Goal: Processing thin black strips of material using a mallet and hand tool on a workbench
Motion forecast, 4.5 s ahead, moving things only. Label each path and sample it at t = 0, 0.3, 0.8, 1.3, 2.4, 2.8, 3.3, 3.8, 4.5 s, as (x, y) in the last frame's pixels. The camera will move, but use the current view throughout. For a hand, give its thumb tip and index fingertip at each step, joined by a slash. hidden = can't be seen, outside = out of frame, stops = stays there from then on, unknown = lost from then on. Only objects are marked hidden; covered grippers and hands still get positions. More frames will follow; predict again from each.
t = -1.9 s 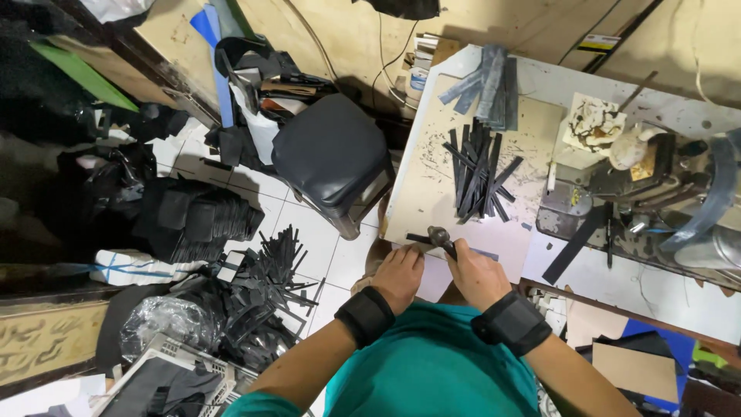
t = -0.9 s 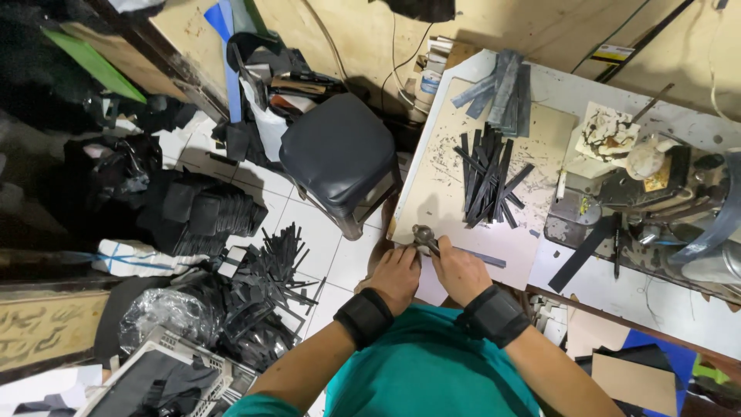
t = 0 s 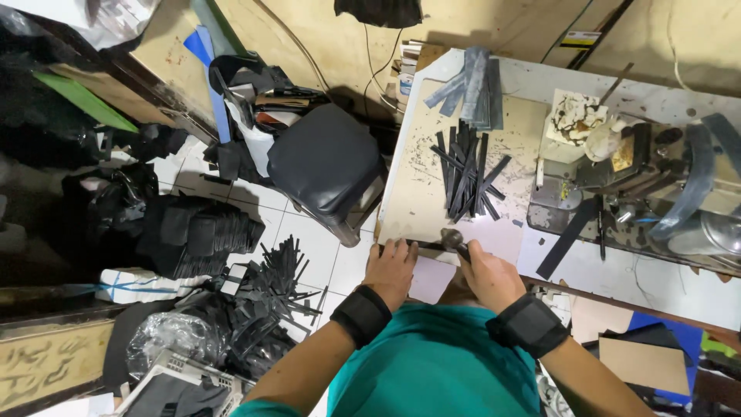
metal hammer with dark handle: (461, 248) (479, 251) (506, 256) (511, 255) (423, 244) (427, 244) (527, 223) (536, 233) (536, 233)
narrow folded black strip: (433, 246) (445, 247) (455, 249) (456, 248) (448, 245) (449, 250) (454, 258) (461, 268) (487, 202)
left hand: (412, 274)/(416, 243) (412, 274)/(416, 244) (413, 275)/(416, 246) (413, 274)/(413, 244) (404, 269)/(401, 253) (406, 272)/(404, 266) (406, 261)/(412, 252) (404, 270)/(415, 264) (439, 254)/(450, 228)
right hand: (463, 266)/(472, 259) (475, 271)/(487, 264) (498, 275)/(508, 269) (506, 274)/(513, 271) (428, 259)/(436, 250) (431, 258)/(438, 250) (522, 240)/(531, 219) (504, 253)/(508, 229) (488, 219)/(493, 203)

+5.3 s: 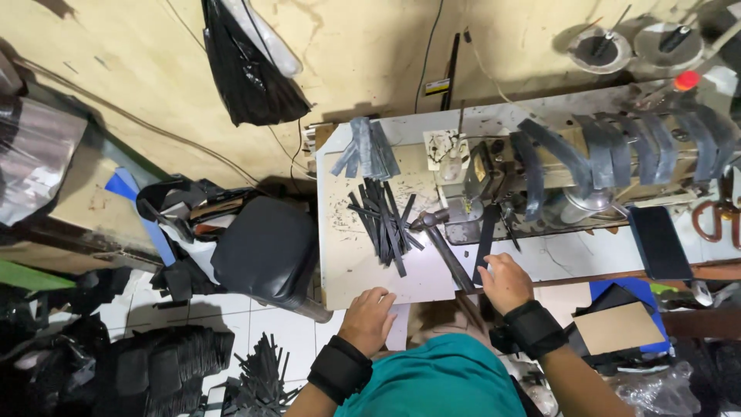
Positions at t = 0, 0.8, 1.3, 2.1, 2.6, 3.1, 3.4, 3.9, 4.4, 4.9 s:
wider black strip: (485, 243) (489, 239) (498, 240) (415, 297) (395, 298) (383, 302) (372, 304) (369, 303) (365, 288) (356, 282)
left hand: (394, 314)/(395, 298) (403, 322)/(401, 307) (403, 320)/(402, 307) (411, 308)/(409, 295) (390, 303)/(383, 300) (377, 302)/(372, 308) (358, 306)/(360, 312) (364, 303)/(365, 304) (357, 304)/(356, 294) (353, 321)/(353, 301)
right hand: (481, 269)/(486, 259) (476, 271)/(491, 271) (504, 270)/(505, 264) (434, 298)/(421, 290) (409, 292)/(414, 298) (394, 297)/(395, 300) (386, 303)/(380, 297) (380, 303)/(377, 300) (377, 290)/(375, 286) (368, 284)/(364, 279)

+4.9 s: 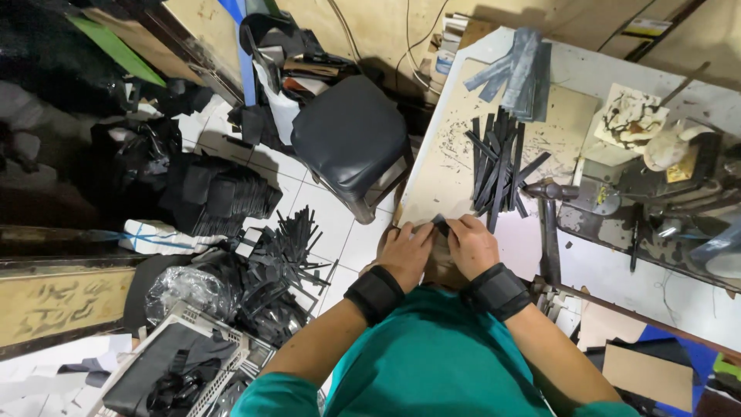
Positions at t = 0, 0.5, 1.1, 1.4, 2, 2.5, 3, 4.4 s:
left hand: (421, 261)/(429, 242) (421, 256)/(430, 233) (426, 254)/(433, 233) (422, 256)/(433, 234) (423, 258)/(439, 224) (426, 255)/(440, 225) (418, 258)/(430, 228) (416, 250)/(432, 220)
right hand: (451, 232)/(449, 224) (450, 237)/(440, 223) (442, 241)/(444, 238) (447, 244)/(447, 240) (444, 245)/(444, 238) (458, 245)/(448, 236) (444, 231)/(445, 230) (442, 243)/(438, 233)

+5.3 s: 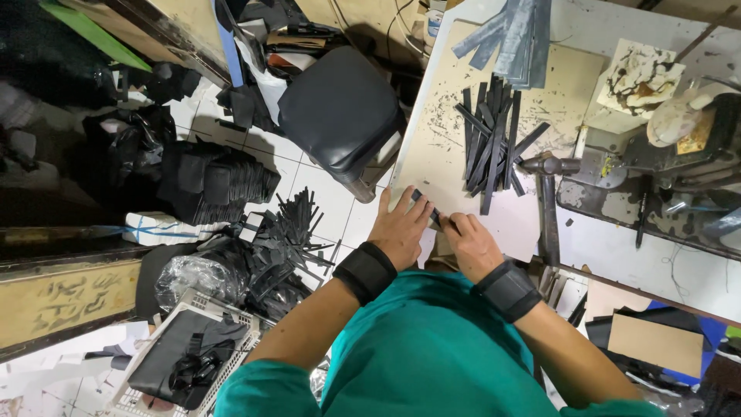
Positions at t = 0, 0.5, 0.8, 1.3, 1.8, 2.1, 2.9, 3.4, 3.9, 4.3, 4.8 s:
left hand: (419, 238)/(433, 204) (418, 237)/(432, 204) (419, 234)/(433, 202) (421, 241)/(434, 208) (427, 243)/(439, 210) (426, 243)/(440, 212) (426, 241)/(443, 211) (426, 246)/(445, 215) (431, 251)/(449, 219) (438, 253)/(457, 226) (441, 252)/(461, 227)
right hand: (448, 232)/(447, 226) (443, 229)/(439, 217) (447, 234)/(446, 224) (444, 228)/(442, 220) (449, 235)/(448, 227) (448, 231)/(447, 224) (453, 237)/(454, 229) (458, 240)/(455, 231) (462, 239)/(460, 234) (464, 240)/(465, 239) (471, 243)/(470, 240)

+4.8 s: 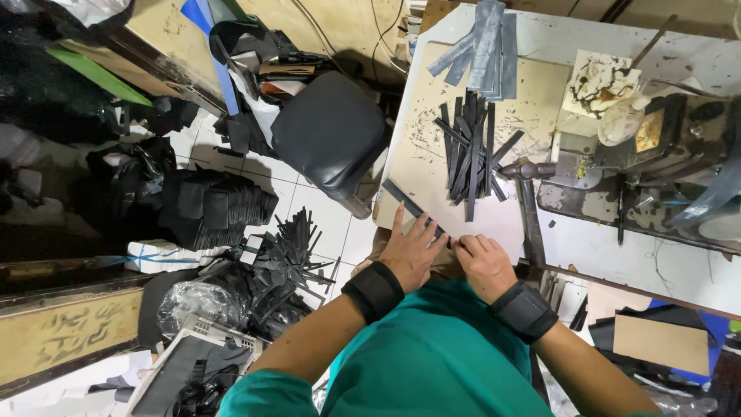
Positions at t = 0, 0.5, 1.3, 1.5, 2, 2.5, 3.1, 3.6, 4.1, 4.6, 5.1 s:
wider black strip: (421, 217) (423, 218) (437, 226) (437, 231) (454, 259) (444, 224) (430, 223) (427, 222) (430, 223) stops
left hand: (429, 262)/(446, 237) (428, 263)/(447, 238) (439, 240)/(441, 227) (440, 228)/(439, 225) (454, 249)/(448, 246) (422, 247)/(424, 236) (419, 254)/(426, 227) (418, 257)/(424, 230) (419, 248)/(427, 219) stops
right hand: (459, 252)/(458, 249) (469, 254)/(461, 246) (467, 259)/(462, 251) (470, 262)/(461, 252) (459, 251)/(460, 241) (452, 226)/(446, 221) (445, 232)/(434, 220) (439, 234)/(433, 226) (439, 234)/(435, 228) (443, 236)/(437, 230) (449, 241)/(440, 231)

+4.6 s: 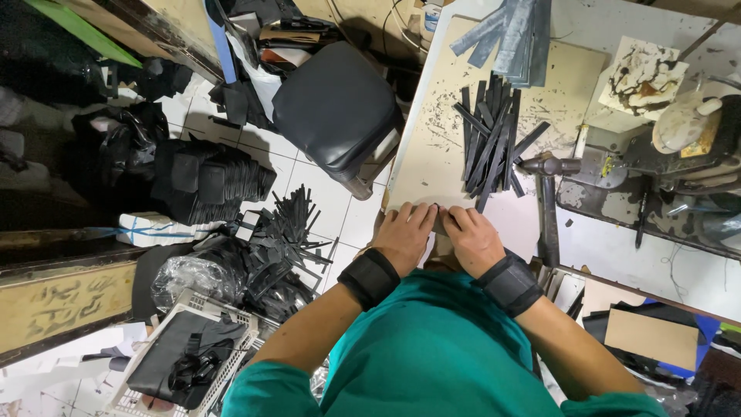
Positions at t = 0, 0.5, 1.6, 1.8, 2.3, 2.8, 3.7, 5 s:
right hand: (451, 225)/(446, 218) (458, 229)/(449, 219) (454, 228)/(449, 221) (455, 228)/(449, 220) (453, 229)/(448, 220) (448, 224)/(444, 217) (460, 228)/(455, 224) (462, 232)/(459, 229)

